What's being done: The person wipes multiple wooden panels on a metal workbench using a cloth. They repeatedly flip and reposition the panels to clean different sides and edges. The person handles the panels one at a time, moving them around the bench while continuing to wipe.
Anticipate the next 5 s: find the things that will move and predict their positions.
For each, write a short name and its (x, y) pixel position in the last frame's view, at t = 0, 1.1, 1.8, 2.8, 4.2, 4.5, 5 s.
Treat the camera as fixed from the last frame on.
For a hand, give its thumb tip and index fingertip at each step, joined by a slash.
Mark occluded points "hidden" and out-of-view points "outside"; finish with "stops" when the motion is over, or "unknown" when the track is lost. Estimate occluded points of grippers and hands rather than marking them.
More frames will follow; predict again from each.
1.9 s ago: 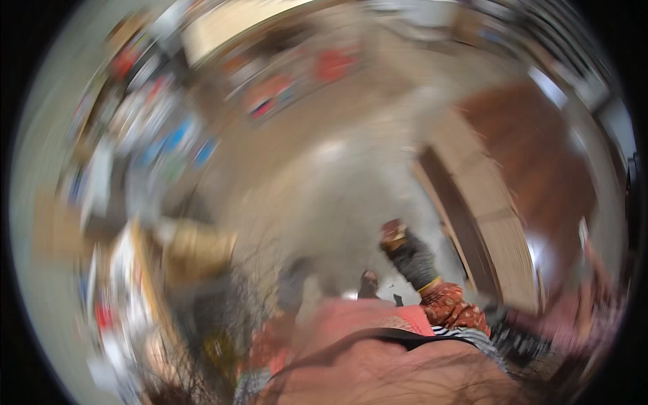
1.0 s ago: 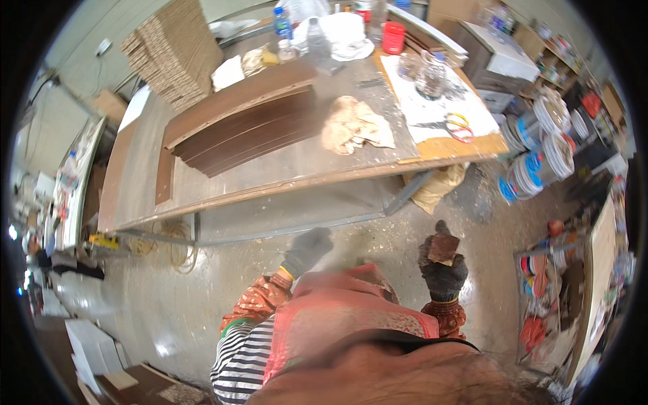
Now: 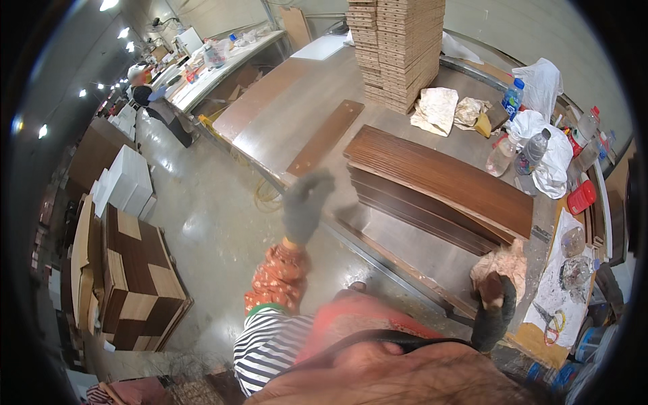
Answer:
small brown and yellow sanding pad: (491, 289) (396, 204) (354, 170) (486, 228) (542, 269) (549, 266) (549, 266)
stained peach-colored wiping cloth: (503, 267) (503, 267) (503, 267) (503, 267) (503, 267) (503, 267) (511, 244)
brown wood-grain panel: (441, 178) (441, 180) (440, 176) (444, 187) (427, 178) (429, 176) (432, 174)
left hand: (324, 185)/(325, 173) (392, 149)/(399, 140) (379, 146)/(391, 139) (369, 138)/(380, 134) (355, 129)/(350, 123) stops
right hand: (492, 304)/(502, 277) (389, 223)/(406, 194) (351, 190)/(348, 166) (465, 233)/(490, 213) (551, 267)/(545, 270) (560, 259)/(568, 255) (508, 252)/(513, 241)

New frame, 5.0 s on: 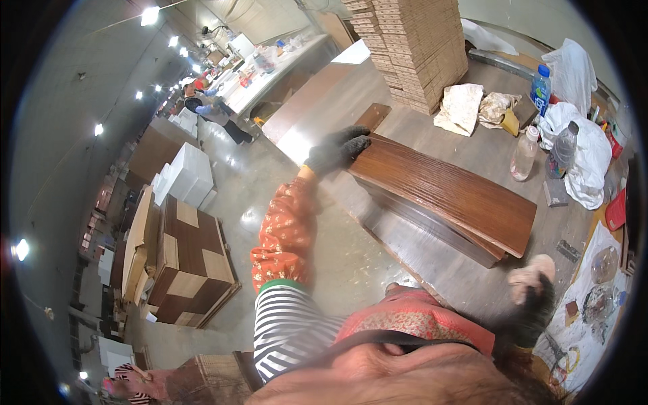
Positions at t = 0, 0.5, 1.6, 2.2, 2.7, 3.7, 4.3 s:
stained peach-colored wiping cloth: (531, 277) (458, 154) (473, 198) (361, 167) (233, 128) (325, 160) (378, 134)
brown wood-grain panel: (446, 189) (399, 171) (418, 169) (450, 187) (439, 180) (432, 190) (441, 188)
left hand: (365, 145)/(365, 132) (479, 238)/(501, 194) (471, 236)/(493, 218) (373, 190)/(371, 165) (225, 114)/(218, 106) (332, 167)/(328, 157) (388, 142)/(385, 135)
right hand: (530, 283)/(540, 271) (477, 232)/(499, 162) (497, 261)/(511, 200) (494, 264)/(509, 200) (506, 277)/(517, 191) (483, 256)/(491, 189) (481, 251)/(494, 186)

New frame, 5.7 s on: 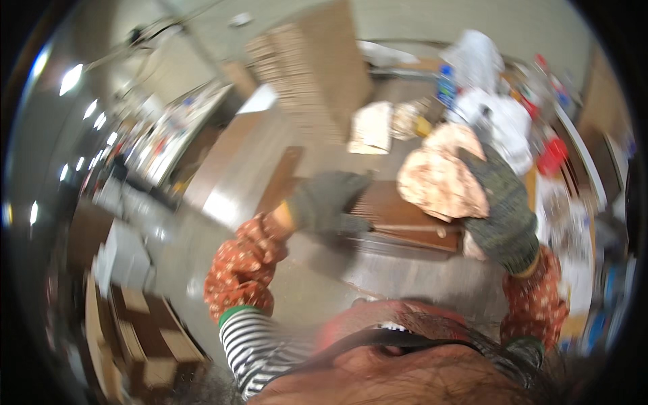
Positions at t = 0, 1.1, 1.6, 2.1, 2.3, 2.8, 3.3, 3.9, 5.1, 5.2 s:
stained peach-colored wiping cloth: (441, 174) (392, 206) (546, 198) (392, 208) (337, 206) (351, 206) (470, 178) (521, 150) (478, 126) (466, 133)
brown wood-grain panel: (393, 208) (441, 206) (391, 204) (349, 207) (311, 204) (325, 205) (376, 210) (374, 201) (372, 189) (369, 185)
small clear bottle with white cap: (444, 152) (444, 152) (444, 152) (444, 152) (444, 152) (444, 152) (444, 152) (444, 152) (457, 85) (440, 104)
left hand: (361, 227)/(362, 176) (356, 234)/(378, 183) (342, 231)/(351, 167) (308, 229)/(298, 180) (306, 226)/(294, 177) (307, 226)/(293, 174) (303, 230)/(286, 174) (288, 208)/(271, 166) (306, 180)/(297, 155) (303, 180)/(293, 156)
right hand: (461, 209)/(463, 154) (415, 215)/(420, 197) (548, 206)/(558, 204) (404, 204)/(386, 180) (359, 203)/(335, 184) (362, 216)/(346, 187) (477, 188)/(483, 171) (528, 156)/(522, 136) (485, 111)/(484, 106) (476, 110)/(475, 104)

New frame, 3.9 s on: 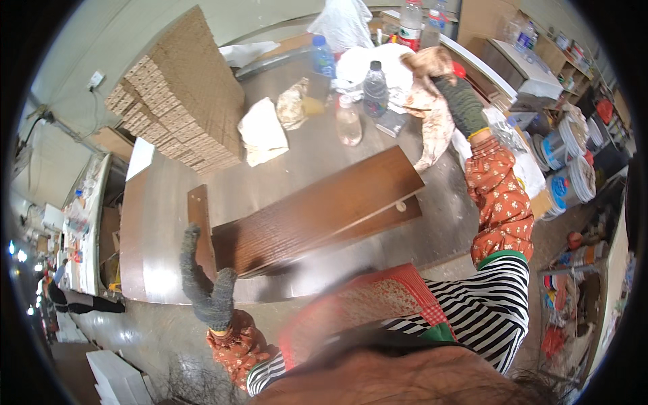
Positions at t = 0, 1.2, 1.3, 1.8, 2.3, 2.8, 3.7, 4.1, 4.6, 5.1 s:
stained peach-colored wiping cloth: (430, 89) (376, 83) (365, 94) (306, 94) (254, 239) (280, 210) (213, 253) (481, 203) (501, 284) (324, 336)
brown wood-grain panel: (316, 211) (305, 198) (301, 196) (288, 206) (236, 223) (265, 227) (307, 240) (440, 266) (426, 293) (417, 282)
small clear bottle with white cap: (348, 122) (346, 53) (333, 77) (320, 121) (466, 164) stops
left hand: (235, 269)/(190, 233) (234, 227)/(209, 205) (232, 230)/(205, 208) (230, 262)/(213, 249) (241, 258)/(227, 248) (238, 260)/(228, 251) (290, 283)/(274, 280) (406, 329)/(402, 328) (478, 324)/(483, 314) (471, 326)/(482, 319)
right hand: (439, 92)/(427, 76) (380, 66)/(376, 61) (368, 67)/(365, 62) (313, 93)/(298, 75) (287, 241)/(238, 213) (297, 215)/(272, 184) (239, 240)/(220, 225) (493, 213)/(488, 184) (521, 274)/(518, 263) (355, 337)/(348, 302)

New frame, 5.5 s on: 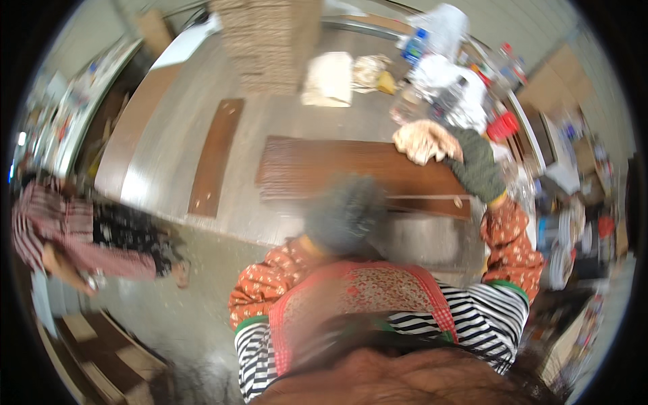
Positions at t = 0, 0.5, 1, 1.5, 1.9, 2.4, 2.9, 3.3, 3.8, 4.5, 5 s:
stained peach-colored wiping cloth: (425, 142) (453, 134) (448, 125) (462, 163) (469, 133) (365, 142) (345, 163) (342, 162) (481, 131) (494, 121) (440, 118)
brown wood-grain panel: (367, 169) (398, 169) (388, 159) (370, 162) (373, 152) (383, 180) (425, 146) (425, 145) (384, 149) (366, 157) (366, 170)
left hand: (372, 209)/(376, 191) (356, 198)/(366, 139) (340, 191)/(361, 121) (304, 165)/(302, 109) (323, 141)/(308, 113) (337, 193)/(343, 130) (325, 189)/(333, 124) (328, 192)/(329, 125) (328, 193)/(337, 129) (234, 170)/(227, 161) (260, 218)/(261, 207)
right hand: (440, 156)/(445, 131) (463, 165)/(470, 141) (457, 143)/(462, 125) (472, 161)/(479, 133) (481, 139)/(487, 115) (413, 161)/(410, 138) (384, 159)/(384, 142) (357, 167)/(357, 153) (478, 149)/(485, 147) (492, 134)/(499, 125) (451, 134)/(452, 115)

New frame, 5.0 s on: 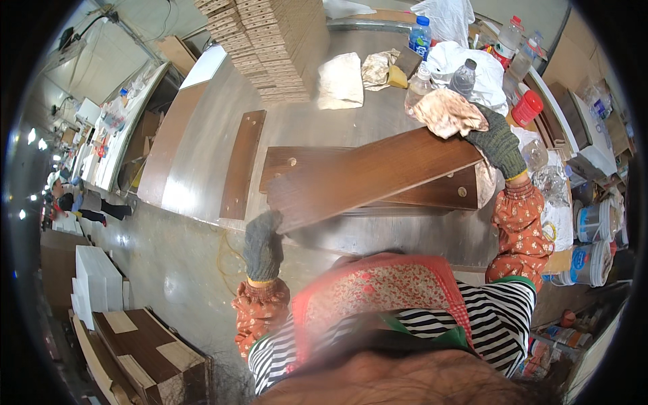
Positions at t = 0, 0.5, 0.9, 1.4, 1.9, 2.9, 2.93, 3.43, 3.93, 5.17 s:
stained peach-colored wiping cloth: (449, 113) (485, 85) (411, 149) (320, 243) (459, 106) (487, 84) (489, 83) (522, 124) (489, 201) hidden
brown wood-grain panel: (373, 176) (367, 173) (335, 195) (441, 121) (377, 185) (389, 172) (389, 172) (392, 167) (386, 161) (372, 161)
left hand: (278, 226)/(279, 216) (298, 236)/(292, 220) (317, 232)/(309, 210) (329, 255)/(330, 232) (332, 246)/(327, 228) (311, 248)/(318, 230) (311, 249)/(317, 231) (320, 241)/(323, 219) (319, 225)/(321, 210) (322, 224)/(320, 201)
right hand: (461, 131)/(462, 108) (490, 107)/(501, 80) (428, 152)/(423, 104) (354, 224)/(313, 188) (464, 108)/(459, 95) (475, 93)/(475, 80) (475, 93)/(475, 79) (498, 98)/(501, 82) (499, 153)/(502, 138) (462, 182)/(469, 169)

